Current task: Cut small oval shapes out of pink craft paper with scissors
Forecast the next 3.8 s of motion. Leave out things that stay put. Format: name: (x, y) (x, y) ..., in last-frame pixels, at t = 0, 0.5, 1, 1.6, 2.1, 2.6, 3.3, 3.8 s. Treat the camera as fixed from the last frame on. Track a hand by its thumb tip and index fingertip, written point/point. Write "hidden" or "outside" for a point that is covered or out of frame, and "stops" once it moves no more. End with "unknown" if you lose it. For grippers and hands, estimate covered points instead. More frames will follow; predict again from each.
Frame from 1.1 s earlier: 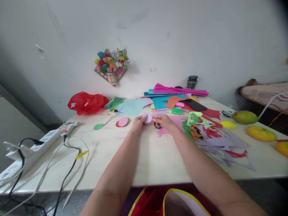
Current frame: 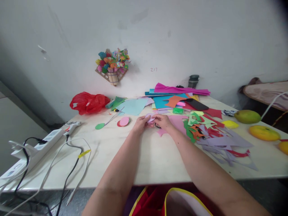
black-handled scissors: (157, 125) (157, 124) (157, 122) (158, 124) (157, 122) (159, 123) (165, 115) (160, 117)
pink paper oval: hidden (151, 120) (126, 114) (124, 121) stops
pink craft paper sheet: (176, 124) (176, 124) (176, 124) (176, 124) (176, 124) (176, 124) (163, 124) (160, 124)
left hand: (151, 116)/(152, 119) (150, 119)/(148, 113) (126, 116)/(125, 113) (151, 113)/(150, 119) (148, 115)/(146, 120) (152, 119)/(151, 123) (149, 116)/(148, 120) (148, 120)/(149, 122)
right hand: (153, 120)/(151, 118) (153, 118)/(153, 118) (156, 116)/(157, 115) (158, 120)/(154, 116) (158, 122)/(157, 119) (161, 123)/(159, 120) (168, 117)/(169, 116) (162, 119)/(162, 116)

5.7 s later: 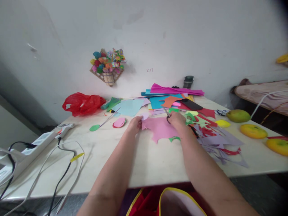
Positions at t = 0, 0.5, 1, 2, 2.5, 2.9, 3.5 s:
black-handled scissors: (168, 116) (167, 109) (165, 109) (160, 109) (162, 108) (160, 110) (159, 110)
lavender oval paper template: (144, 116) (143, 115) (134, 112) (148, 115) (145, 114) (148, 115) (148, 116)
pink craft paper sheet: (160, 127) (157, 120) (146, 115) (147, 109) (151, 108) (149, 109) (149, 109)
left hand: (143, 117)/(142, 117) (143, 114)/(141, 118) (134, 112)/(134, 114) (147, 115)/(145, 115) (144, 114)/(143, 118) (147, 116)/(145, 119) (148, 117)/(143, 110)
right hand: (169, 117)/(170, 116) (165, 111)/(168, 109) unknown

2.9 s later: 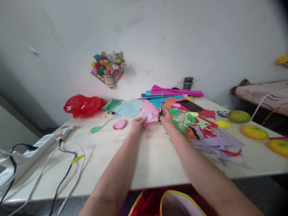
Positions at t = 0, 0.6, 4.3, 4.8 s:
left hand: (147, 117)/(145, 121) (149, 118)/(143, 112) (144, 115)/(143, 118) (144, 114)/(144, 117)

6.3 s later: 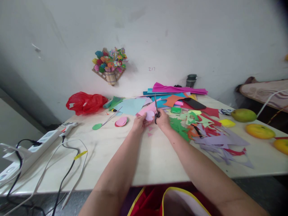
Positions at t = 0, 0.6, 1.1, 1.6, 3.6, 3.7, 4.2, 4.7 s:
black-handled scissors: (157, 111) (156, 111) (156, 111) (157, 111) (162, 114) stops
right hand: (153, 117)/(155, 111) (153, 117)/(155, 111) (154, 116)/(154, 111) (154, 116)/(155, 111) (156, 115)/(161, 112) stops

